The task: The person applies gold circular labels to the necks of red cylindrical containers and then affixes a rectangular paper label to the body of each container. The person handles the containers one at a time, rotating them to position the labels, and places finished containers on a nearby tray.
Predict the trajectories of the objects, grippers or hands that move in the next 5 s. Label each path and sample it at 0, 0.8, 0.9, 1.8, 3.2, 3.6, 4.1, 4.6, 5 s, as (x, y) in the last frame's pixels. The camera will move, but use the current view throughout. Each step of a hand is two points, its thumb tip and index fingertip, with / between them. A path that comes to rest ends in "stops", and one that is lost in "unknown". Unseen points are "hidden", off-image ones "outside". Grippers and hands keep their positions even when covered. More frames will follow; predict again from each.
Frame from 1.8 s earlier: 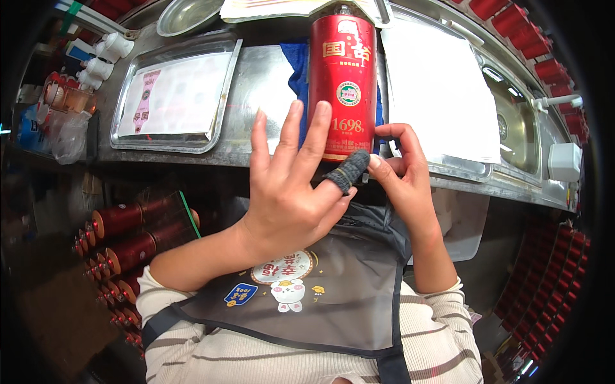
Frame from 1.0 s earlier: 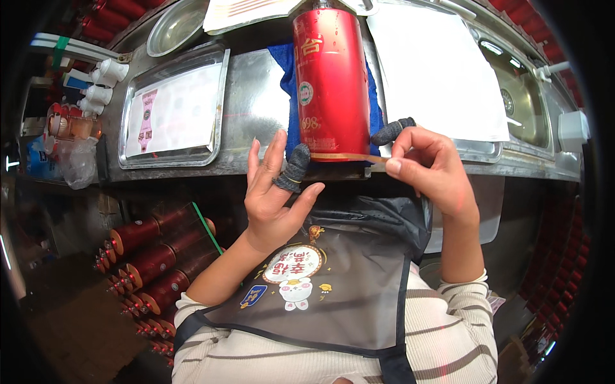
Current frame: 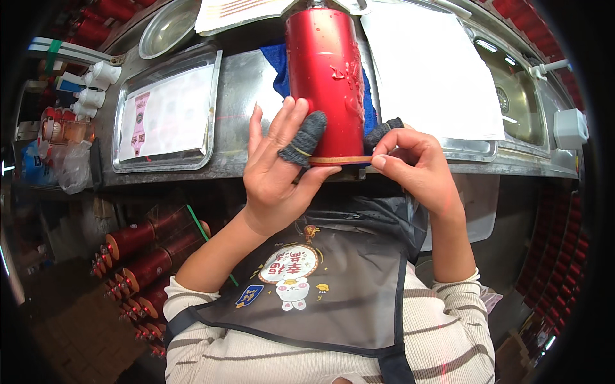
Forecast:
thin gold strip label: (340, 159) (350, 158) (365, 158) (354, 158) (338, 160) (342, 161) (339, 162) (343, 162) (347, 160)
small dark blue scraper card: (415, 202) (411, 202) (411, 204) (408, 205) (399, 211) (398, 210) (397, 210) (373, 216) (351, 221)
left hand: (329, 166)/(318, 121) (345, 174)/(353, 155) (347, 168)/(349, 137) (341, 174)/(349, 160) (323, 175)/(307, 132) (308, 181)/(312, 155) (335, 165)/(333, 121) (309, 187)/(299, 158) (310, 182)/(310, 160)
right hand: (375, 160)/(379, 161) (377, 155)/(379, 158) (375, 157)/(378, 159) (376, 155)/(377, 158) (369, 159)/(372, 162) (369, 157)/(373, 161) (373, 156)/(374, 156) (325, 157)/(363, 126) (332, 160)/(360, 125)

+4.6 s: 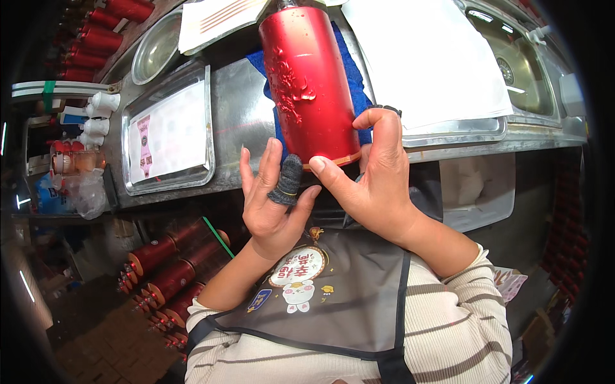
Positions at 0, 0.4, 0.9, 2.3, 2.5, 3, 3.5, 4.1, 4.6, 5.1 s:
red bottle with gold lettering: (310, 84) (305, 87) (298, 90) (308, 87) (314, 85) (322, 82) (324, 80) (263, 167) (227, 353) (272, 381)
thin gold strip label: (341, 160) (344, 159) (322, 167) (324, 163) (330, 161) (333, 160) (342, 151) (335, 244) hidden hidden
small dark blue scraper card: (376, 214) (353, 222) (366, 218) hidden hidden hidden hidden hidden hidden hidden
left hand: (312, 189)/(296, 162) (312, 185)/(306, 163) (301, 186)/(302, 163) (332, 162)/(275, 105) (326, 160)/(280, 112) (327, 169)/(312, 113) (259, 20)/(264, 34) (179, 113)/(186, 99) (218, 359)/(224, 368) outside
right hand: (320, 159)/(355, 121) (326, 162)/(352, 121) (339, 154)/(346, 126) (363, 185)/(360, 172) (370, 184)/(367, 169) (366, 192)/(354, 184) (366, 172)/(368, 145) (337, 210)/(320, 121) (241, 217)/(195, 185) (254, 192)/(221, 166)

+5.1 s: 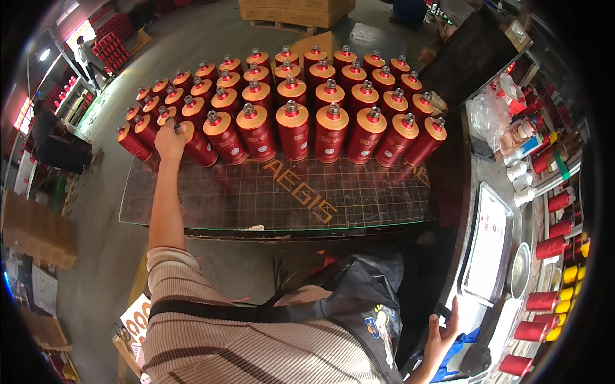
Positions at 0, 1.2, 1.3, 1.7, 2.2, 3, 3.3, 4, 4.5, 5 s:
plain red bottle: hidden (545, 312) (545, 312) (537, 307) (513, 320) (483, 333) (475, 323) (473, 314) (475, 308) (474, 303)
left hand: (183, 124)/(174, 124) (520, 292)/(539, 270) (531, 318)/(552, 292) (544, 312)/(557, 288) (518, 311)/(543, 295) (460, 336)/(505, 306) (445, 334)/(491, 299) (455, 323)/(487, 293) (465, 314)/(489, 289) (462, 308)/(489, 281)
right hand: (433, 316)/(455, 299) (421, 379)/(436, 375) outside outside outside outside outside unknown

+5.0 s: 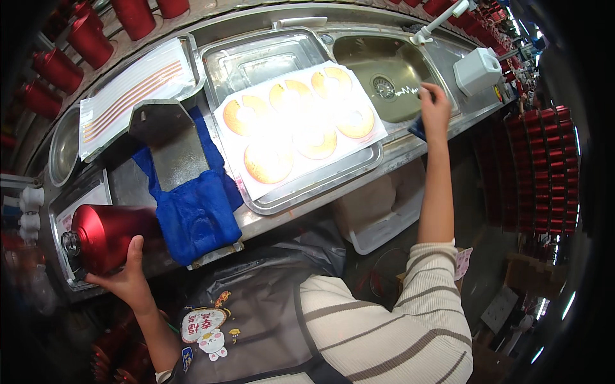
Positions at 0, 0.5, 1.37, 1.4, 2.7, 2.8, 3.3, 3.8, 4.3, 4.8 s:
plain red bottle: (113, 237) (114, 227) (113, 205) (113, 206) (88, 215) (88, 215) (96, 218) (96, 222) (100, 217) (95, 222)
gold ring label: (332, 80) (332, 84) (221, 116) (194, 132) (72, 254) (73, 247) (61, 249) (50, 259) (50, 257) (52, 253)
small dark blue scraper card: (418, 129) (389, 100) (331, 121) (321, 133) (156, 232) (157, 223) (157, 249) hidden hidden hidden
left hand: (131, 237)/(89, 241) (134, 246)/(84, 235) (144, 235)/(82, 191) (145, 233)/(82, 191) (104, 244)/(77, 239) (107, 240)/(79, 232) (103, 238)/(83, 200) (107, 245)/(87, 208) (107, 236)/(93, 206) (103, 236)/(85, 204)
right hand: (423, 92)/(425, 87) (358, 70)/(361, 72) (289, 77)/(284, 78) (275, 85)/(270, 84) (107, 184)/(93, 149) (107, 174)/(96, 139) (114, 213)/(110, 141) (113, 221)/(105, 143) (114, 213)/(114, 137) (108, 212)/(104, 143)

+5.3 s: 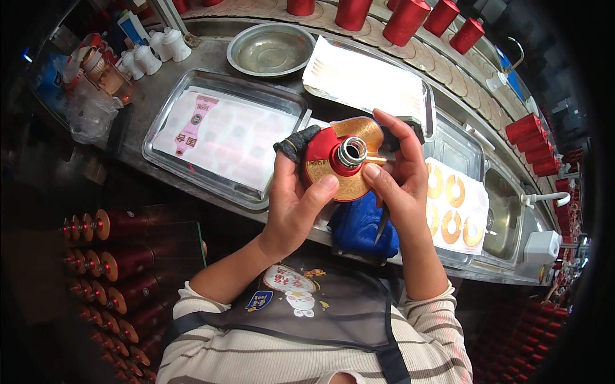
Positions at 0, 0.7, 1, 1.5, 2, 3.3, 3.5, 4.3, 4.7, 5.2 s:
gold ring label: (346, 165) (342, 165) (342, 166) (342, 166) (344, 167) (336, 165) (335, 176) (338, 170) stops
small dark blue scraper card: (381, 225) (377, 224) (375, 228) (378, 227) (374, 229) (379, 216) (379, 221) (367, 231) stops
left hand: (333, 179)/(317, 131) (333, 179)/(314, 130) (340, 186)/(316, 132) (340, 186)/(315, 133) (339, 231)/(304, 159) (345, 203)/(324, 128) (343, 219)/(322, 132) (335, 181)/(328, 128) (343, 191)/(325, 127) (353, 201)/(325, 128)
right hand: (368, 170)/(379, 115) (361, 167)/(372, 114) (358, 176)/(373, 118) (360, 177)/(373, 118) (357, 180)/(373, 119) (359, 156)/(368, 105) (361, 164)/(373, 113) (352, 178)/(373, 121) stops

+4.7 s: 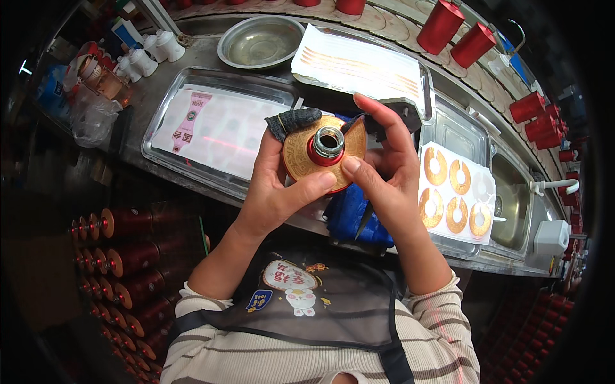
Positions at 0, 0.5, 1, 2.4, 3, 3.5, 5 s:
small dark blue scraper card: (364, 220) (363, 223) (363, 221) (362, 232) (365, 231) (360, 232) (370, 222)
left hand: (331, 177)/(310, 112) (341, 188)/(311, 114) (318, 179)/(308, 116) (314, 177)/(317, 121) (308, 177)/(314, 119) (311, 181)/(318, 123) (321, 180)/(316, 122)
right hand: (347, 163)/(359, 101) (345, 166)/(358, 103) (341, 167)/(356, 103) (334, 183)/(344, 134) (337, 180)/(342, 132) (334, 177)/(341, 134) (352, 157)/(345, 130)

